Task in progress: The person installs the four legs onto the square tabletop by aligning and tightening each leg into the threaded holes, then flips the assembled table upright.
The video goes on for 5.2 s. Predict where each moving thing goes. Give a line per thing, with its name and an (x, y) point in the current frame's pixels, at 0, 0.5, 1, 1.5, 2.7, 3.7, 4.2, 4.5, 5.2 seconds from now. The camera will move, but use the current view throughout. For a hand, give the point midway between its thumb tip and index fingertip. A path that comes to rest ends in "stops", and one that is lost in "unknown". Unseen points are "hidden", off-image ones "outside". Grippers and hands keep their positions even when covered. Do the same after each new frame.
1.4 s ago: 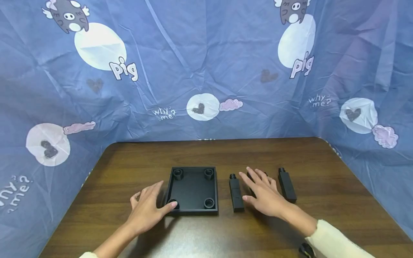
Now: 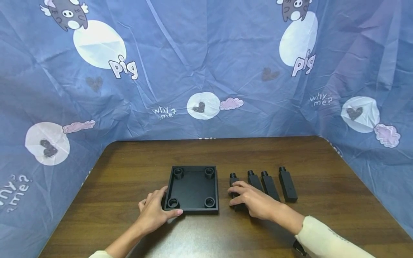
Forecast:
black square table leg: (237, 192) (237, 193) (238, 184) (238, 179) (219, 160) (195, 158) (183, 159) (180, 161) (178, 162)
right hand: (236, 198) (235, 198) (235, 187) (237, 178) (216, 158) (195, 153) (183, 152) (180, 152) (178, 153)

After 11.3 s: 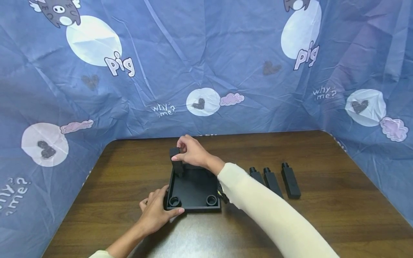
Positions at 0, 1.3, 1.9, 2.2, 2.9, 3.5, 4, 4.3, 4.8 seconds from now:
right hand: (175, 153) (173, 151) (177, 151) (186, 153) (220, 163) (239, 176) (250, 181) (255, 184) (259, 189)

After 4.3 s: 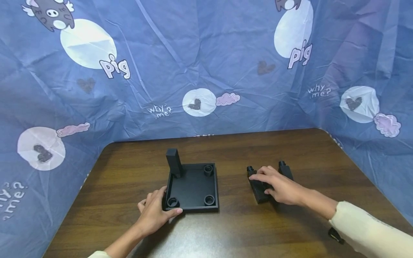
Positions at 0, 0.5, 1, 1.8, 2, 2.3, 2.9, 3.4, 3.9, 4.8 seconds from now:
black square table leg: (257, 185) (257, 185) (257, 184) (257, 185) (256, 185) (256, 184) (251, 177) (245, 168) (236, 165) (220, 156)
right hand: (252, 182) (256, 187) (256, 189) (255, 194) (254, 196) (254, 191) (249, 175) (245, 166) (236, 162) (220, 150)

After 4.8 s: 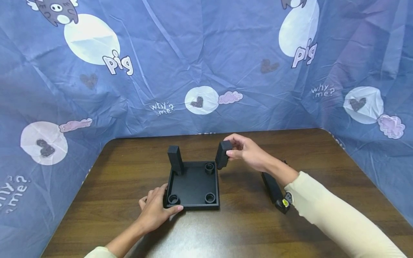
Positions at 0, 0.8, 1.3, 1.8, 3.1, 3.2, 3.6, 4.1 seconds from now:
black square table leg: (223, 155) (213, 154) (210, 155) stops
right hand: (222, 148) (213, 145) (208, 146) (208, 148) (204, 150) stops

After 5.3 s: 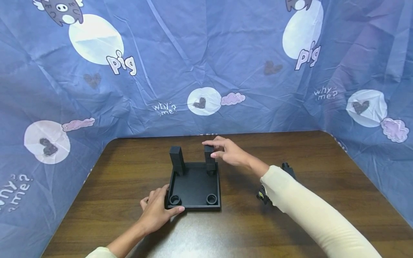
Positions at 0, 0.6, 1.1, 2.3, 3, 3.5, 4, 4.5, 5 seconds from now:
right hand: (205, 148) (205, 151) (205, 149) (206, 151) (208, 147) (207, 150) (207, 149) (208, 147) (226, 148)

